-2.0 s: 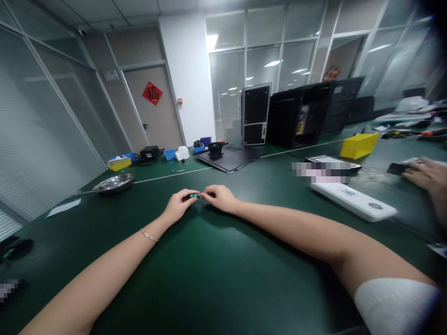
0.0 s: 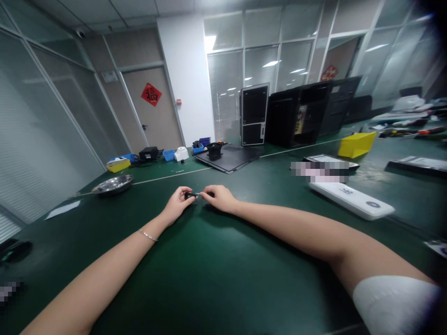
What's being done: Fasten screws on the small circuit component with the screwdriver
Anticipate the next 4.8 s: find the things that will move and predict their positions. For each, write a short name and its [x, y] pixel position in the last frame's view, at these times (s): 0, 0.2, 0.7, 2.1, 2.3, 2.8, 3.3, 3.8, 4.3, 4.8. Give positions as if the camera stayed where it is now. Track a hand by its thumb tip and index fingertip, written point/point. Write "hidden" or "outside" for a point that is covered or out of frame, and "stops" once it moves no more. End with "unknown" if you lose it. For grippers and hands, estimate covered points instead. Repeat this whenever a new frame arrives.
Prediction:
small green and black circuit component: [190, 195] [187, 195] [193, 195] [192, 196] [194, 197] [194, 197] [198, 201] [194, 205] [192, 199] [192, 198]
left hand: [196, 197]/[192, 191] [196, 197]/[194, 194] [195, 198]/[199, 190] [195, 197]/[197, 193] [196, 199]/[198, 195] [195, 197]/[199, 194] [200, 202]/[205, 205] [205, 207]/[199, 205] [197, 203]/[195, 195] [197, 204]/[196, 194]
right hand: [201, 194]/[203, 199] [200, 195]/[202, 199] [201, 195]/[203, 200] [201, 195]/[203, 200] [200, 196]/[202, 200] [202, 193]/[203, 198] [201, 194]/[205, 201] [205, 200]/[202, 198] [205, 207]/[201, 202] [206, 202]/[203, 200]

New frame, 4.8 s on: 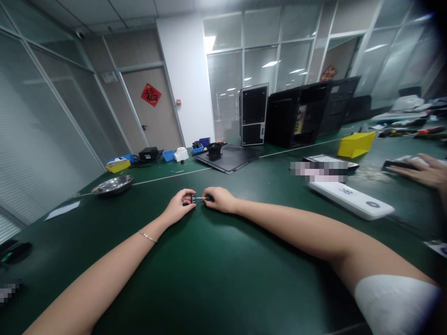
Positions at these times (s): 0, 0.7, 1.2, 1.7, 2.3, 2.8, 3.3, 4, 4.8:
right hand: [206, 202]/[203, 201] [201, 199]/[198, 198] [201, 201]/[198, 200] [200, 201]/[198, 200] [201, 201]/[199, 200] [201, 199]/[200, 196] [201, 202]/[198, 197] [200, 204]/[199, 197] [198, 193]/[201, 194]

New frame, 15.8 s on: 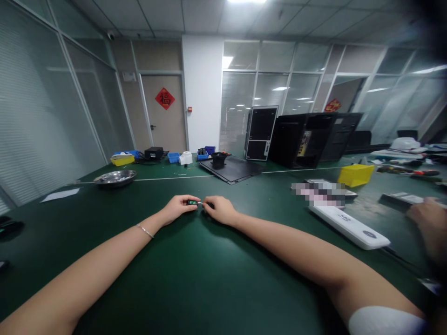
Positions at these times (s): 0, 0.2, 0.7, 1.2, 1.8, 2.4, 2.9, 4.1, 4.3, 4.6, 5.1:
left hand: [199, 207]/[200, 201] [196, 201]/[198, 200] [197, 205]/[199, 202] [196, 206]/[199, 202] [196, 204]/[195, 198] [195, 200]/[192, 194] [197, 201]/[199, 195] [197, 203]/[200, 200] [197, 201]/[199, 199] [197, 202]/[195, 198] [199, 208]/[200, 205]

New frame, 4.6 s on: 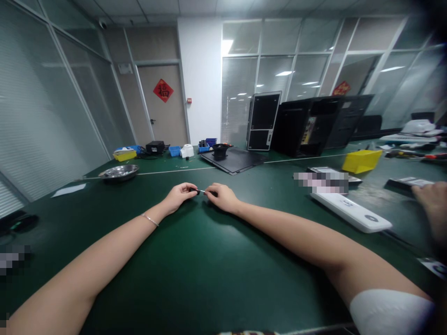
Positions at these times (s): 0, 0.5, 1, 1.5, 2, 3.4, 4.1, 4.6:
small black-handled screwdriver: [210, 193] [210, 192] [208, 195] [205, 203] [206, 201] [211, 193] stops
right hand: [206, 193]/[204, 195] [207, 192]/[205, 194] [204, 198]/[201, 197] [200, 209]/[199, 207] [202, 206]/[200, 203] [205, 195]/[203, 195] [206, 196]/[202, 191] [207, 197]/[202, 191]

